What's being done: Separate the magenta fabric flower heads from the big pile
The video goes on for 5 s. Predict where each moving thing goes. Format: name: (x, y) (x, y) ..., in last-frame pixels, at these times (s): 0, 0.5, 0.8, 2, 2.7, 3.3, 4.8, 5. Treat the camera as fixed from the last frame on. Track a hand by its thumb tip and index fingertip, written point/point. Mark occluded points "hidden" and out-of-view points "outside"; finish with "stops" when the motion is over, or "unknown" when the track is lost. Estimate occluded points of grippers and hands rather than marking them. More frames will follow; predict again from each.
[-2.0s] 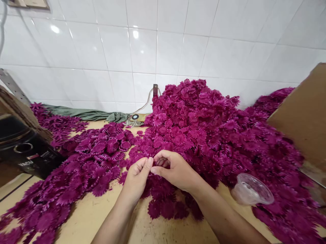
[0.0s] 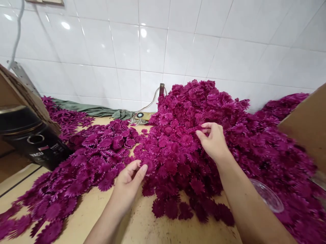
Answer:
small stack of magenta flower heads: (145, 165) (155, 166) (152, 169) (143, 169) (153, 170) (144, 167) (149, 167) (148, 167)
left hand: (151, 168)/(149, 173) (156, 162)/(149, 176) (157, 169)/(148, 182) (149, 170)/(147, 178) (157, 168)/(149, 182) (148, 169)/(147, 169) (149, 162)/(141, 177) (148, 161)/(144, 176)
right hand: (199, 131)/(203, 127) (156, 170)/(156, 171) (182, 140)/(182, 144) (191, 137)/(191, 131) (164, 162)/(163, 168) (185, 135)/(186, 130) (148, 173)/(150, 170) (149, 173)/(150, 174)

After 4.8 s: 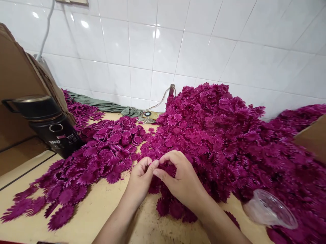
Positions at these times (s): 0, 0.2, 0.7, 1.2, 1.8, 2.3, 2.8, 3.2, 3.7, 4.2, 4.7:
small stack of magenta flower heads: (158, 164) (158, 164) (155, 166) (157, 168) (154, 161) (166, 163) (163, 147) (147, 131) hidden hidden hidden
layered magenta fabric flower head: hidden hidden hidden hidden hidden hidden hidden hidden hidden (147, 121) (175, 148)
left hand: (160, 159)/(150, 172) (159, 158)/(153, 172) (157, 168)/(152, 173) (161, 169)/(152, 180) (161, 162)/(156, 162) (170, 159)/(165, 160) (169, 149)/(169, 149) (148, 133)/(151, 133) (143, 133)/(144, 132) (146, 120)/(146, 121) (178, 149)/(168, 155)
right hand: (158, 170)/(160, 167) (158, 170)/(159, 171) (164, 161)/(165, 166) (165, 162)/(163, 171) (200, 146)/(198, 143) (167, 170)/(169, 177) (226, 138)/(225, 136) (220, 153)/(215, 143) (220, 157)/(215, 147) (230, 156)/(220, 147) (176, 154)/(172, 152)

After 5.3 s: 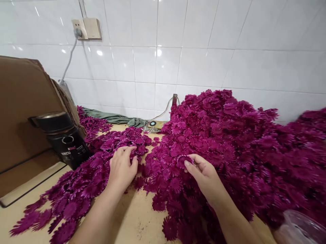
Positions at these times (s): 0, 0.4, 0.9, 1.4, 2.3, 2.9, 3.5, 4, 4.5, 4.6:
layered magenta fabric flower head: (184, 162) (188, 171) (194, 171) (187, 166) (185, 175) (185, 189) (174, 198) (171, 186) (169, 180) (169, 183)
magenta fabric flower head: hidden hidden hidden hidden hidden hidden (248, 145) (231, 139) hidden hidden
left hand: (135, 155)/(138, 150) (176, 160)/(180, 157) (197, 175)/(193, 165) (185, 169)/(186, 160) (184, 167)/(176, 179) (187, 193)/(180, 204) (174, 196)/(171, 198) (177, 188)/(173, 188) (171, 171)/(170, 188) (171, 172)/(169, 189)
right hand: (184, 163)/(183, 163) (188, 167)/(185, 166) (196, 165)/(195, 166) (188, 166)/(187, 159) (186, 178)/(183, 171) (190, 192)/(191, 195) (248, 141)/(246, 145) (223, 139)/(229, 136) (165, 186)/(172, 183) (167, 189)/(176, 186)

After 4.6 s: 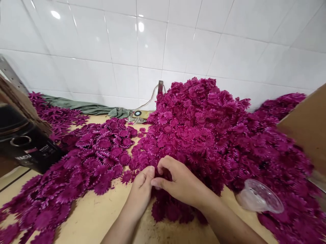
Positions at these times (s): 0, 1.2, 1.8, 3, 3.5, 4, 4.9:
handful of magenta flower heads: hidden (174, 158) (186, 137) (173, 85) (176, 87) hidden hidden
left hand: (158, 165)/(157, 180) (167, 161)/(172, 160) (152, 151)/(151, 151) unknown
right hand: (155, 180)/(163, 177) (176, 169)/(175, 154) (191, 142)/(191, 139) (172, 90)/(180, 83) (175, 91)/(183, 85) (184, 83)/(186, 80) (176, 181)/(191, 148)

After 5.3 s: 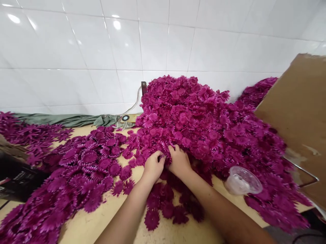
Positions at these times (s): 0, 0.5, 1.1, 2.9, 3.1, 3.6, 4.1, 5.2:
left hand: (163, 157)/(166, 159) (148, 151)/(151, 151) (158, 161)/(165, 156) (161, 155)/(162, 158) (166, 158)/(163, 154) (165, 162)/(167, 156) (150, 157)/(153, 157) (171, 158)/(171, 153)
right hand: (168, 163)/(167, 148) (170, 150)/(169, 150) (172, 143)/(169, 139) (172, 149)/(170, 143) (173, 147)/(171, 142) (164, 156)/(164, 150) (172, 143)/(173, 139) (172, 138)/(169, 142)

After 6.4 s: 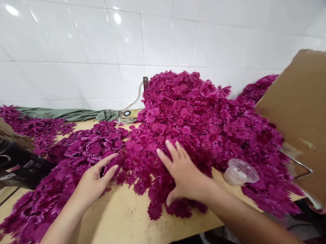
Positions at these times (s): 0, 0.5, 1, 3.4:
left hand: (118, 165)/(118, 154) (121, 166)/(121, 157) (123, 168)/(125, 162) unknown
right hand: (167, 202)/(160, 147) (160, 157)/(149, 137) (152, 147)/(146, 142) unknown

